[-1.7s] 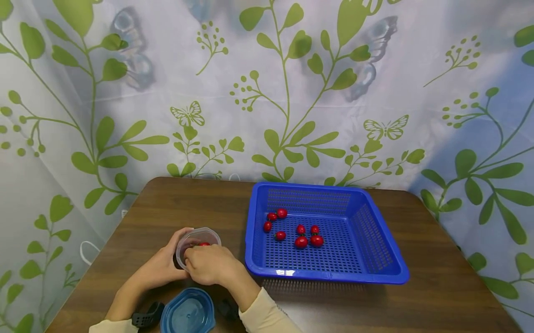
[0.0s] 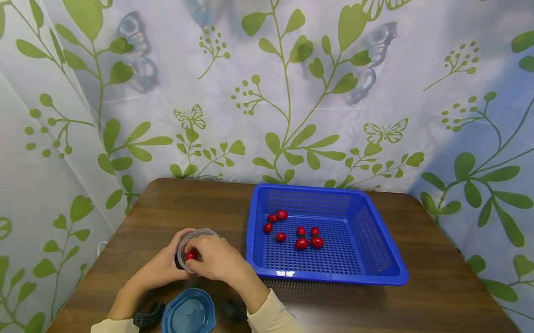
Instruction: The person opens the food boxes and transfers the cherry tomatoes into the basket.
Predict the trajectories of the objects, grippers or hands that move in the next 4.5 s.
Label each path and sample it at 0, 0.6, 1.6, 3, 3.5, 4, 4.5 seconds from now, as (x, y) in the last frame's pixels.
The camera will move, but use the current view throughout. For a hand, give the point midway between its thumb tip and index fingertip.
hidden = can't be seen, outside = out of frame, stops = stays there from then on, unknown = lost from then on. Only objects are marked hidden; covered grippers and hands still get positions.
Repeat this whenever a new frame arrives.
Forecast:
red cherry tomato: (190, 256) (198, 247) (213, 234) (252, 214) (267, 210) (283, 209) (295, 212)
right hand: (189, 260) (195, 250) (211, 237) (251, 216) (267, 212) (283, 210) (296, 212)

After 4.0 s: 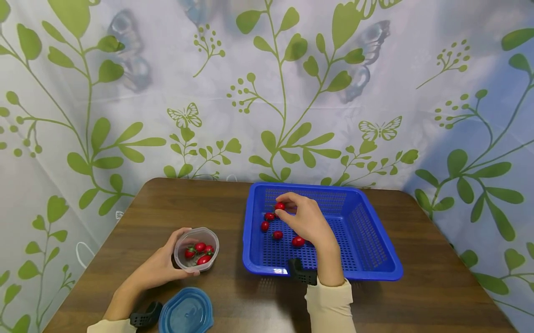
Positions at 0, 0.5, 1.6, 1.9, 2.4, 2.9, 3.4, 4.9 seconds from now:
red cherry tomato: (279, 206) (292, 210) (291, 237) stops
right hand: (279, 208) (292, 209) (293, 210) (289, 209) (270, 210) (255, 214) (242, 219) (203, 240)

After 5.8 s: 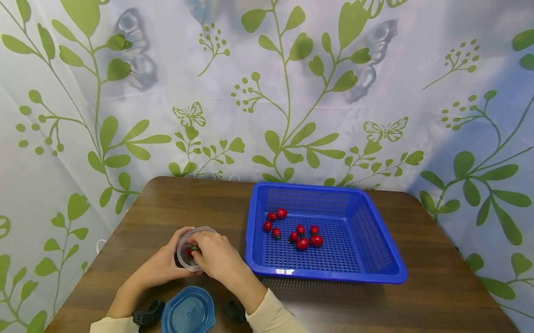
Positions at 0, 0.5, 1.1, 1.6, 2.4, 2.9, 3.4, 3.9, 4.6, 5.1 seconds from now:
red cherry tomato with green stem: (190, 252) (190, 252) hidden hidden hidden hidden hidden (193, 253) (191, 245) (201, 233)
right hand: (192, 249) (193, 251) (193, 253) (193, 255) (191, 260) (191, 261) (191, 261) (191, 257) (190, 245) (200, 231)

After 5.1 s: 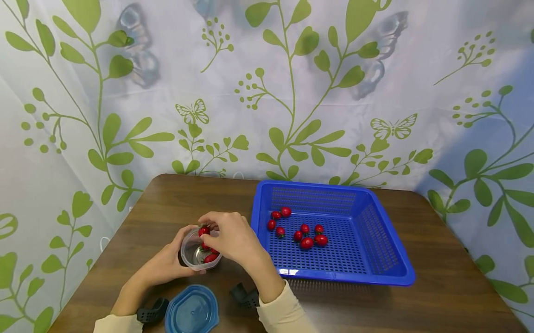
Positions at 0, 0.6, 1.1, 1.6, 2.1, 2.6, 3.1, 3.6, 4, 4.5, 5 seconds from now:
red cherry tomato with green stem: (204, 232) (226, 217) (247, 209) (262, 206) (275, 205) (287, 207) (294, 208) (294, 219) (303, 238) (315, 265) (315, 265)
right hand: (203, 231) (227, 217) (247, 208) (264, 204) (277, 204) (289, 207) (296, 207) (298, 208) (298, 208) (297, 207) (286, 205)

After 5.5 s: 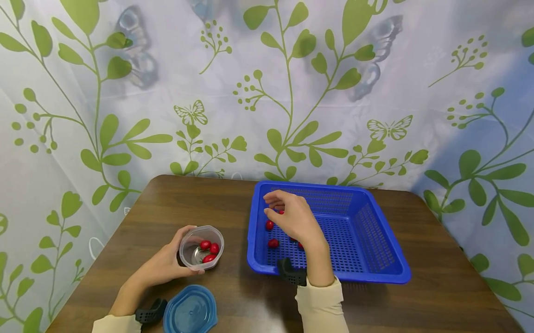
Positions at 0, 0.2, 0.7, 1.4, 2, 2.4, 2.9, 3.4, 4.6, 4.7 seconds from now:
right hand: (268, 206) (263, 208) (247, 214) (228, 221) (215, 229) (209, 234) (203, 239) (201, 248) (196, 252) (195, 254)

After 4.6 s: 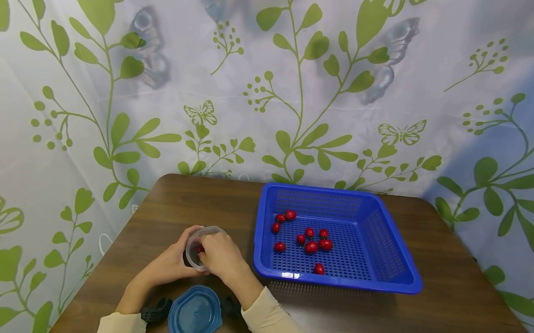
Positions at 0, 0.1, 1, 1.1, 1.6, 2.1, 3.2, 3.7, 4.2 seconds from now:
small red cherry tomato: hidden hidden hidden hidden hidden (197, 254) (207, 239) (217, 230) (227, 224)
right hand: (202, 252) (201, 254) (199, 259) (199, 258) (198, 255) (197, 251) (209, 233) (219, 226) (231, 220)

